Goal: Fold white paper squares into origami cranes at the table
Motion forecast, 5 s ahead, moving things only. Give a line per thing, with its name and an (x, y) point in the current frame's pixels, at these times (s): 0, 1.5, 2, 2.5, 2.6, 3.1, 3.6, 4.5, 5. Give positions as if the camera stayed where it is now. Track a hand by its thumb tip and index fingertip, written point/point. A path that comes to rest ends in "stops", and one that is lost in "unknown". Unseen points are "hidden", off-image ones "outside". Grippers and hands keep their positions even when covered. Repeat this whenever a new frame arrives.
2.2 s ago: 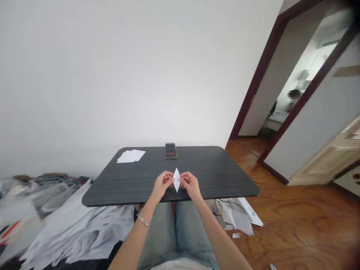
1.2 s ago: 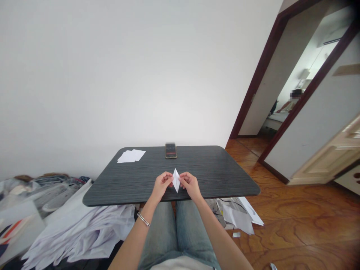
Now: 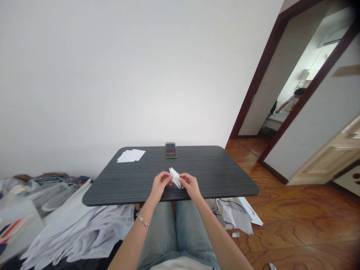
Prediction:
left hand: (173, 177)/(171, 178) (178, 182)/(178, 174) (176, 178)/(178, 175) (176, 178)/(178, 175) (176, 178)/(178, 176) (175, 177)/(176, 178) (175, 177)/(176, 178) (178, 180)/(177, 177) (175, 177)/(173, 173)

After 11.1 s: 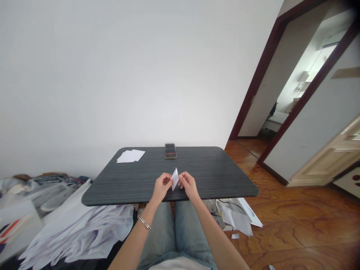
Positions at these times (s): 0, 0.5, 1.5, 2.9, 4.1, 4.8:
left hand: (174, 180)/(173, 181) (175, 180)/(174, 182) (173, 179)/(172, 181) (174, 179)/(173, 179) (173, 177)/(170, 174) (173, 177)/(171, 172)

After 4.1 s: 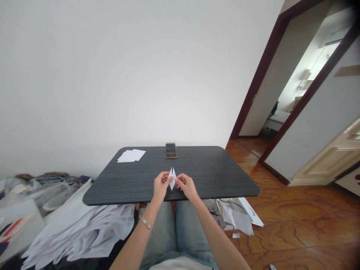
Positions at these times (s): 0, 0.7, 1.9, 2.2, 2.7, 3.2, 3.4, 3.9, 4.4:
right hand: (175, 179)/(176, 182) (178, 177)/(178, 182) (178, 179)/(178, 183) (177, 180)/(177, 184) (177, 178)/(179, 183) (178, 179)/(179, 183) (178, 179)/(179, 183) (180, 177)/(180, 179) (182, 176)/(183, 181)

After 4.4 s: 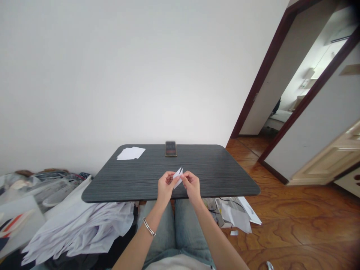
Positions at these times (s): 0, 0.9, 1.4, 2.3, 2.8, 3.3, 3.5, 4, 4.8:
right hand: (181, 175)/(183, 180) (182, 173)/(182, 177) (184, 173)/(182, 176) (186, 171)/(185, 174) (189, 171)/(188, 174) (190, 170)/(189, 175) (194, 168)/(189, 174) (190, 170)/(188, 173) (188, 171)/(187, 175)

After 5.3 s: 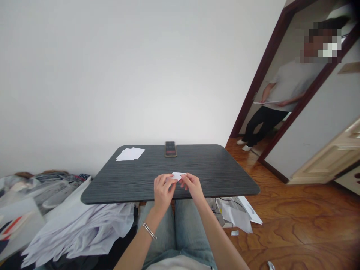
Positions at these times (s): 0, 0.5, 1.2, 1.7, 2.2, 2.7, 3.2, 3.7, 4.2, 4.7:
folded white origami paper: (178, 176) (176, 179) (177, 181) (177, 181) (177, 182) stops
left hand: (174, 181)/(177, 182) (174, 180)/(171, 174) (178, 182)/(175, 177) (178, 183)/(176, 178) (179, 184)/(176, 179) stops

